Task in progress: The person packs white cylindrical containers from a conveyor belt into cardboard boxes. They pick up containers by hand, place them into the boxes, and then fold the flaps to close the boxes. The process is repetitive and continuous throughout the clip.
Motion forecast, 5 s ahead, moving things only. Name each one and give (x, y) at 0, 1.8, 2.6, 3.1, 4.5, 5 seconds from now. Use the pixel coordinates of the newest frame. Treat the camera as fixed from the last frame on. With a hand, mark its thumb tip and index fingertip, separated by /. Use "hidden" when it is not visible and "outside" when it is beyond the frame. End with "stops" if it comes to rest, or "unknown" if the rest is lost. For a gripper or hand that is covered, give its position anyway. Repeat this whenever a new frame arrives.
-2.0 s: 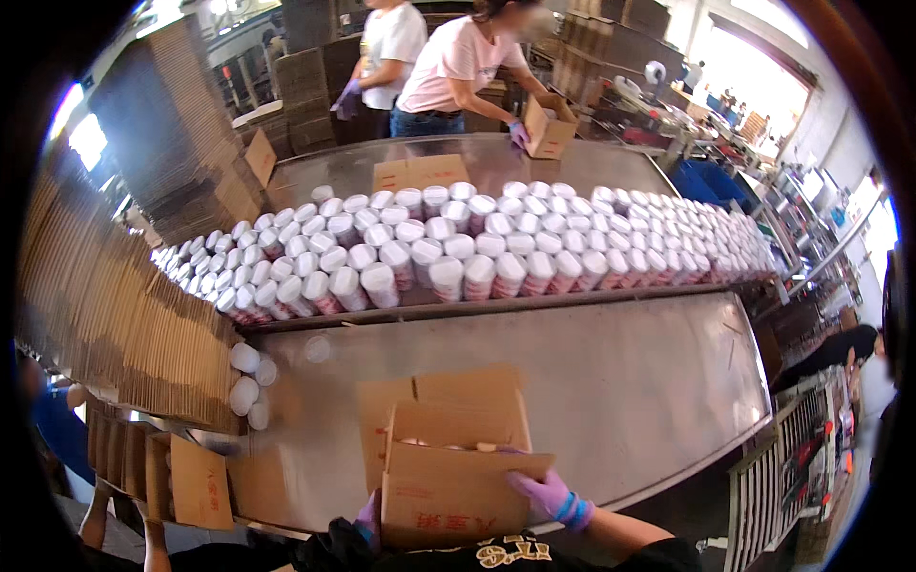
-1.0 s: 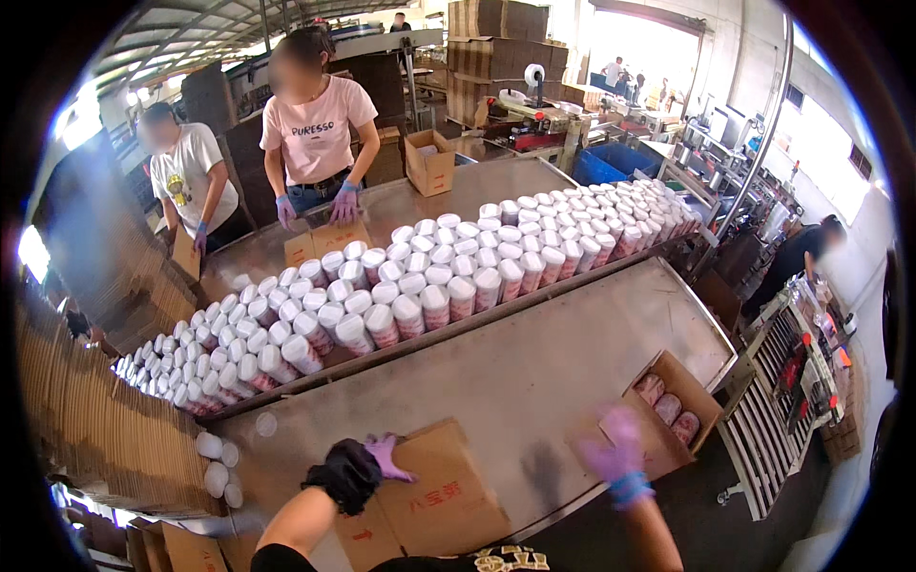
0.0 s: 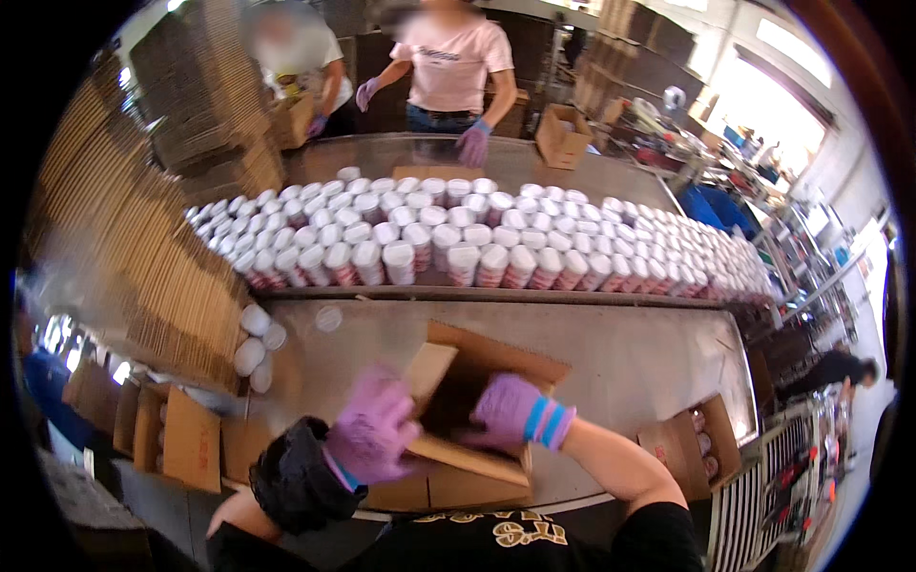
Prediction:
brown cardboard box with red print: (472, 405) (454, 457) (454, 457) (454, 457) (562, 459) (649, 472)
brown cardboard box with red print: (437, 489) (437, 489) (437, 489) (437, 489) (437, 489) (438, 423)
left hand: (424, 457)/(408, 426) (403, 280)/(409, 261) (442, 393)/(453, 379) (425, 283)/(432, 258) (511, 438)/(520, 441) (461, 373)/(455, 336)
right hand: (471, 429)/(493, 413) (455, 295)/(461, 245) (456, 411)/(465, 409) (446, 296)/(447, 247) (604, 520)/(600, 492) (625, 527)/(664, 490)

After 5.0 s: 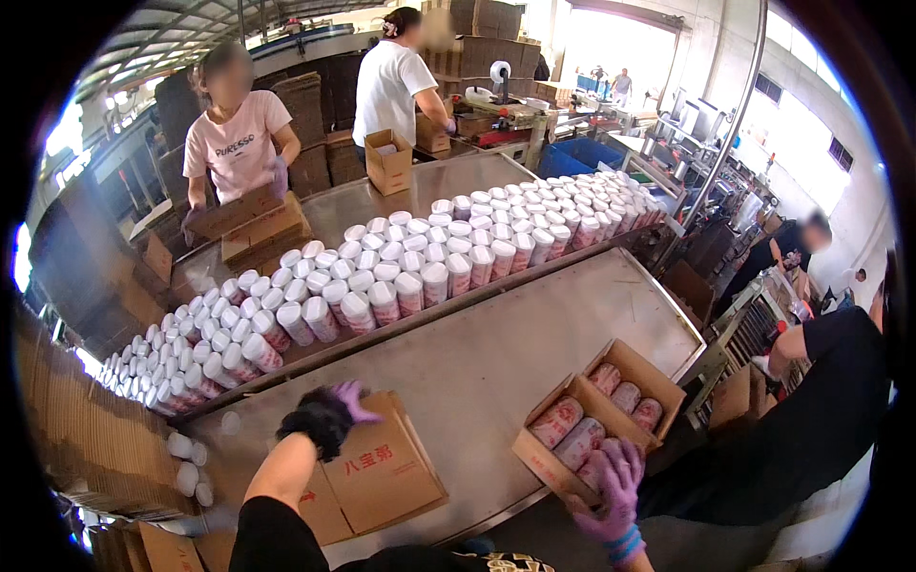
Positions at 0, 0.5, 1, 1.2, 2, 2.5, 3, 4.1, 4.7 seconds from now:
brown cardboard box with red print: (369, 469) (361, 482) (277, 412) (330, 464) (356, 498) (327, 479) stops
white-lidded cylindrical containers: hidden hidden hidden hidden (337, 319) (329, 307) (329, 390) hidden hidden
white-lidded cylindrical containers: hidden hidden hidden hidden hidden hidden hidden (357, 390) (288, 454)
white-lidded cylindrical containers: hidden hidden hidden hidden hidden hidden (350, 313) (355, 320) (316, 440)
left hand: (376, 418)/(362, 388) (374, 480)/(369, 473) (268, 464)/(261, 444) (313, 517)/(293, 499) (319, 413)/(321, 407) (351, 453)/(362, 424) (312, 427)/(296, 393) (369, 418)/(348, 367) (310, 455)/(316, 464)
right hand: (562, 504)/(587, 455) (405, 496)/(430, 449) (315, 431)/(351, 421) (359, 483)/(373, 474) (430, 525)/(415, 510) (319, 317)/(332, 270) (348, 412)/(319, 373) (359, 345)/(355, 297) (313, 462)/(317, 449)

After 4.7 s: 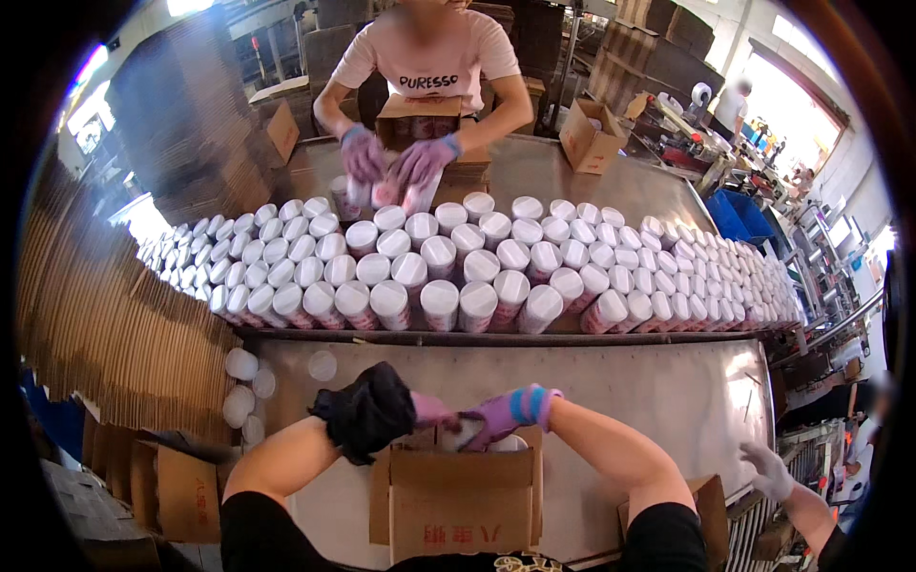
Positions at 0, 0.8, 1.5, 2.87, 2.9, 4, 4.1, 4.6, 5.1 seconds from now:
brown cardboard box with red print: (464, 493) (525, 540) (725, 526) stops
brown cardboard box with red print: (379, 508) (379, 508) (427, 472) (476, 490) (487, 489) (462, 530) (475, 526) (439, 526) (439, 526)
white-lidded cylindrical containers: hidden hidden hidden hidden hidden hidden hidden (422, 333) (421, 475)
white-lidded cylindrical containers: hidden hidden hidden hidden hidden hidden (525, 314) (476, 338) (483, 462)
left hand: (461, 443)/(452, 446) (449, 509)/(480, 515) (459, 435)/(451, 388) (409, 547)/(391, 525) (420, 562)/(399, 541) (467, 524)/(474, 501) (481, 549)/(491, 516) (433, 339)/(437, 306) (440, 477)/(455, 466)
right hand: (467, 454)/(461, 431) (586, 551)/(571, 531) (709, 538)/(724, 520) (496, 517)/(531, 513) (488, 509)/(516, 507) outside/(520, 552) (544, 545)/(531, 521) (474, 358)/(468, 304) (481, 472)/(468, 435)

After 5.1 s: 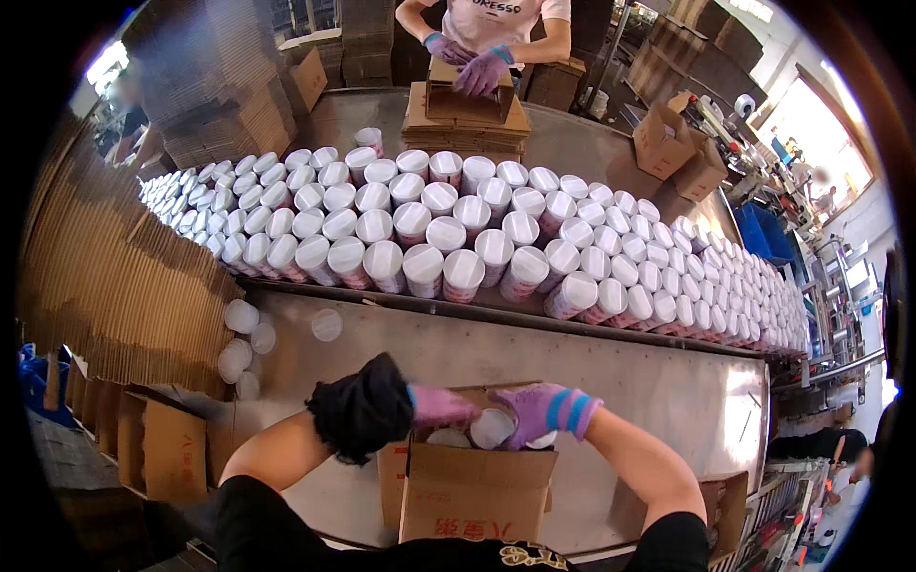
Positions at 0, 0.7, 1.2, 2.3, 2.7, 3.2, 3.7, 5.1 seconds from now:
brown cardboard box with red print: (475, 483) (475, 483) (475, 483) (475, 483) (475, 483) (475, 483) (475, 483) (415, 527)
white-lidded cylindrical containers: hidden (471, 282) (469, 292) (447, 368) (441, 391) hidden hidden hidden
white-lidded cylindrical containers: (575, 296) (543, 292) (499, 345) (480, 422) (473, 446) (467, 449) hidden hidden
left hand: (467, 437)/(478, 428) (459, 477)/(458, 460) (476, 307)/(483, 256) (457, 466)/(440, 447) (452, 418)/(419, 359) (414, 465)/(430, 462) (424, 493)/(425, 484) (341, 510)/(356, 504)
right hand: (503, 436)/(493, 400) (525, 312)/(539, 252) (488, 377)/(503, 315) (478, 456)/(484, 452) (471, 462)/(474, 445) (451, 426)/(467, 413) (442, 478)/(450, 472) (466, 546)/(470, 518)

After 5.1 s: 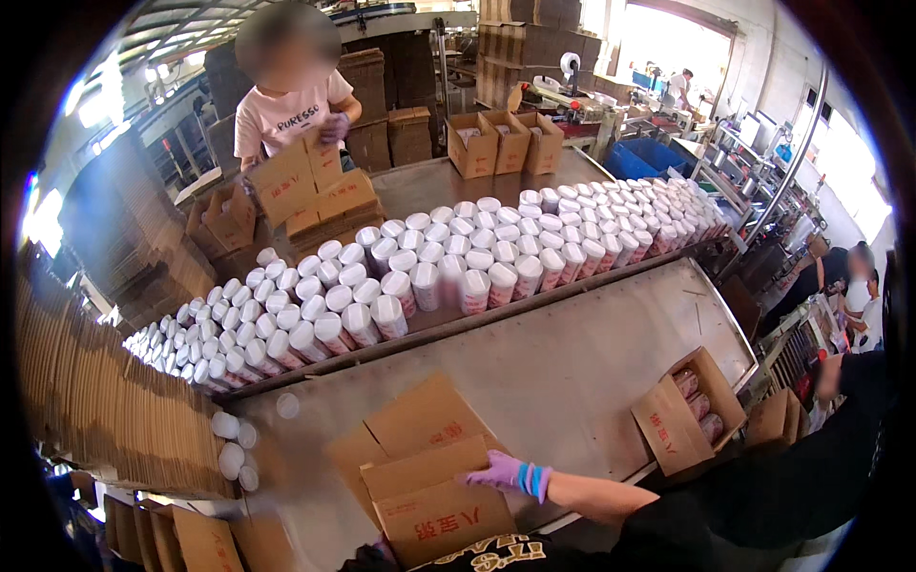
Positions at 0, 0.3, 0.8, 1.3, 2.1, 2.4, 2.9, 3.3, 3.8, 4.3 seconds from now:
brown cardboard box with red print: (437, 503) (555, 461) (647, 437) (656, 426) stops
brown cardboard box with red print: (408, 426) (408, 426) (423, 475) (426, 489) (411, 444) (412, 454) (443, 489) (440, 483) stops
white-lidded cylindrical containers: hidden hidden hidden hidden hidden hidden hidden hidden (324, 332) (367, 444)
white-lidded cylindrical containers: hidden hidden hidden hidden hidden hidden hidden (373, 320) (373, 323) (402, 421)
left hand: (379, 516)/(390, 511) (491, 463)/(498, 457) (421, 438)/(393, 406) (445, 480)/(444, 467) (406, 506)/(373, 488) (385, 426)/(347, 399) (380, 453)/(365, 435) (433, 507)/(443, 493) (365, 363)/(356, 326) (386, 442)/(378, 414)
right hand: (464, 484)/(465, 469) (603, 501)/(599, 486) (624, 504)/(639, 474) (478, 511)/(495, 458) (446, 472)/(440, 460) (433, 454)/(423, 400) (499, 519)/(492, 495) (475, 433)/(463, 397) (370, 347)/(357, 304) (409, 434)/(391, 396)

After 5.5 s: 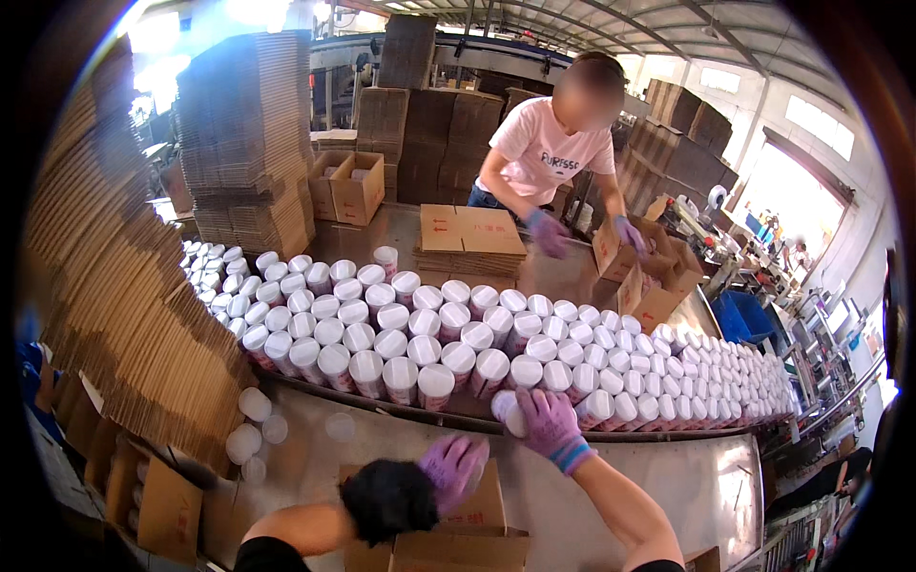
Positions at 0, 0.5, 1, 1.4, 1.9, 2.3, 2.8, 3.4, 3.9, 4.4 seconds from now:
brown cardboard box with red print: (458, 546) (458, 546) (419, 565) outside outside outside stops
brown cardboard box with red print: (479, 500) (479, 500) (479, 500) (479, 500) (479, 500) outside outside outside outside outside
left hand: (476, 476)/(482, 443) (439, 525)/(442, 522) (376, 554)/(384, 552) (479, 570)/(485, 564) (629, 539)/(625, 518) (430, 537)/(437, 503) (404, 546)/(407, 517) (438, 555)/(432, 539) (436, 549)/(426, 537) outside/(466, 566)
right hand: (512, 432)/(520, 391) (447, 556)/(440, 537) (469, 566)/(470, 548) outside outside outside outside/(508, 565) outside/(508, 562) (494, 567)/(500, 547) outside/(492, 559)

